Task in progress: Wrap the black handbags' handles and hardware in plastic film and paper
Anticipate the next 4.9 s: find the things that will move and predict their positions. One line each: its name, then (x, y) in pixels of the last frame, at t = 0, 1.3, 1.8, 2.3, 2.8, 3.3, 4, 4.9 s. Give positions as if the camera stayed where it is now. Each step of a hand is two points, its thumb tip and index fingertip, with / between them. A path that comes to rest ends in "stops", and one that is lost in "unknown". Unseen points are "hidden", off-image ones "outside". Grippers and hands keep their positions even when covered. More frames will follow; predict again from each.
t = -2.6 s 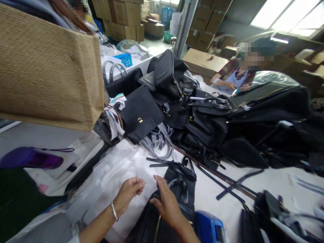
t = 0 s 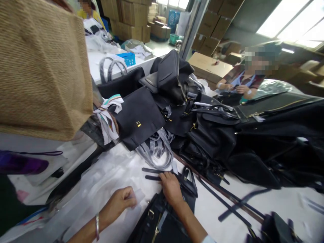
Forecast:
clear plastic sleeve: (137, 199) (142, 204) (145, 204) (147, 206) (148, 208) (147, 206) (148, 210) (151, 214)
left hand: (137, 201)/(134, 204) (147, 210)/(145, 214) (147, 210)/(143, 210) (147, 205)/(145, 212) (149, 210)/(147, 214) (148, 211)/(140, 211) (150, 212)/(143, 215) (151, 216)/(145, 218)
right hand: (162, 181)/(159, 179) (165, 211)/(162, 207) (176, 208)/(171, 201) (179, 210)/(174, 201) (184, 214)/(179, 205) (185, 221)/(180, 211) (185, 221)/(180, 211) (185, 219)/(178, 209)

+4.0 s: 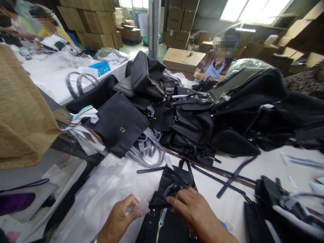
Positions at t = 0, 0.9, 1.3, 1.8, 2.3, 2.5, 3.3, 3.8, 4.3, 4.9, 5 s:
black backpack with gold zipper: (168, 216) (169, 216) (168, 216) (168, 215) (167, 212) (167, 211) (164, 221) (163, 222) (158, 221) (161, 219) (162, 219)
clear plastic sleeve: (141, 208) (144, 211) (144, 211) (147, 217) (146, 212) (146, 215) (133, 192) (128, 194) (122, 220) (125, 211) (125, 211)
left hand: (142, 210)/(137, 214) (145, 213)/(139, 217) (145, 211)/(141, 216) (147, 217)/(144, 223) (146, 214)/(143, 216) (142, 217)/(141, 218) (148, 182)/(147, 186) (127, 227)/(130, 214) outside (94, 198)/(98, 197) (90, 204)/(95, 201)
right hand: (175, 207)/(168, 200) (173, 206)/(166, 199) (170, 207)/(164, 201) (156, 220)/(156, 213) (151, 214)/(153, 216) (155, 215)/(155, 217) (151, 187)/(149, 179) (151, 186)/(152, 187) (153, 210)/(152, 216) (146, 208)/(147, 210) (145, 207)/(145, 210)

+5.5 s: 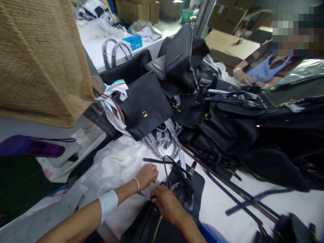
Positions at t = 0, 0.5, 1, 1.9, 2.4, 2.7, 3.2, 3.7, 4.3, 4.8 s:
black backpack with gold zipper: (170, 216) (172, 209) (172, 209) (172, 201) (173, 196) (175, 198) (174, 203) (176, 207) (173, 210) (176, 210)
clear plastic sleeve: (153, 178) (153, 174) (151, 184) (140, 182) (144, 178) (147, 179) (154, 184) (161, 191) (161, 190) (163, 189)
left hand: (158, 179)/(158, 179) (149, 166)/(147, 170) (154, 195)/(158, 177) (146, 177)/(140, 180) (146, 179)/(143, 180) (148, 180)/(146, 181) (154, 185)/(154, 187) (160, 192)/(158, 196) (161, 188)/(161, 193) (164, 188)/(163, 190)
right hand: (155, 200)/(152, 200) (163, 181)/(164, 172) (155, 189)/(157, 195) (163, 164)/(159, 162) (175, 178)/(169, 178) (175, 183)/(170, 182) (162, 188)/(158, 182) (169, 194)/(167, 191) (175, 189)/(175, 190) (172, 194)/(173, 194)

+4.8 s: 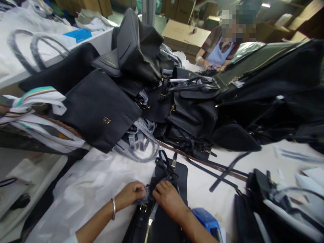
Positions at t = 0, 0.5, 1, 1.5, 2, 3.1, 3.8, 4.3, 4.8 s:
black backpack with gold zipper: (161, 213) (162, 217) outside hidden hidden hidden hidden hidden hidden
clear plastic sleeve: (144, 196) (139, 201) outside hidden hidden hidden hidden hidden hidden
left hand: (144, 195)/(144, 197) (142, 197)/(141, 199) (134, 240)/(138, 218) unknown
right hand: (155, 197)/(156, 196) (153, 199)/(153, 199) outside/(156, 242) unknown

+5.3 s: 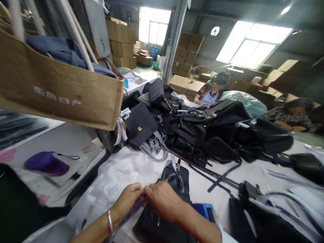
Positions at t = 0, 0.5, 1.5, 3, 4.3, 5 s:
black backpack with gold zipper: (166, 213) (170, 204) (177, 201) (179, 198) (178, 198) (176, 197)
clear plastic sleeve: (131, 209) (137, 197) (151, 190) (158, 176) stops
left hand: (148, 189)/(144, 197) (147, 185)/(145, 191) (159, 181)/(158, 184) (171, 173)/(171, 175) (172, 172)/(169, 175) (174, 175)/(172, 177)
right hand: (149, 200)/(148, 197) (161, 190)/(162, 190) (167, 188)/(166, 182) (174, 182)/(174, 182) (181, 183)/(179, 180) (180, 182)/(179, 183)

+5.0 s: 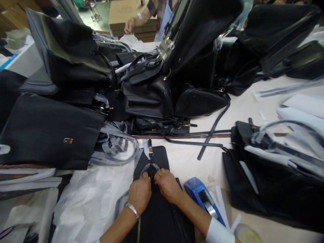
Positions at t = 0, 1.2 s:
right hand: (157, 181)/(157, 183) (148, 177)/(146, 180)

